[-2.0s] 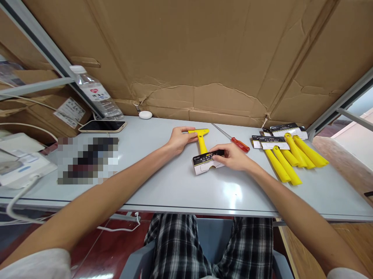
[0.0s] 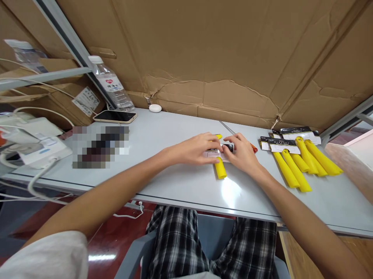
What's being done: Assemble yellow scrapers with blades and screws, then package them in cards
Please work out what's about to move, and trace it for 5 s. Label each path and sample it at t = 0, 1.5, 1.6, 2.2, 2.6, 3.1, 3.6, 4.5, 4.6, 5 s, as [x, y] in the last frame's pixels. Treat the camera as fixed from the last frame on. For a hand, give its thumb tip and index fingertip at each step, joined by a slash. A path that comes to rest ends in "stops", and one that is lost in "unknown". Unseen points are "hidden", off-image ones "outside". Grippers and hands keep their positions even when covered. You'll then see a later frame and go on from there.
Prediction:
yellow scraper: [219, 163] [214, 152] [214, 152] [215, 155] [215, 155] [210, 154] [212, 154] stops
black and white packaging card: [220, 150] [211, 136] stops
left hand: [219, 159]/[223, 154] [209, 142]/[212, 137] [209, 141]/[212, 136] [208, 140]/[209, 128] [202, 153]/[203, 142] [201, 158]/[201, 147] [205, 162]/[201, 147] [205, 152]/[203, 144] stops
right hand: [225, 146]/[223, 143] [215, 168]/[209, 162] [214, 167]/[209, 161] [223, 148]/[217, 148] [225, 150]/[223, 140] [222, 163]/[226, 148] stops

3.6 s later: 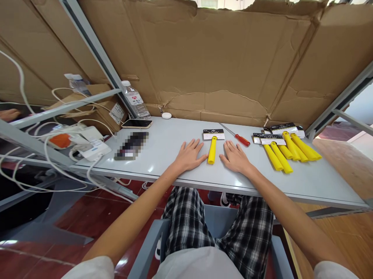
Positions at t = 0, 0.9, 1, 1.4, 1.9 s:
left hand: [207, 155]/[204, 144] [207, 147]/[205, 141] stops
right hand: [221, 155]/[224, 144] [221, 155]/[224, 144] [221, 155]/[224, 144] [220, 155]/[224, 145] [212, 141]/[216, 139]

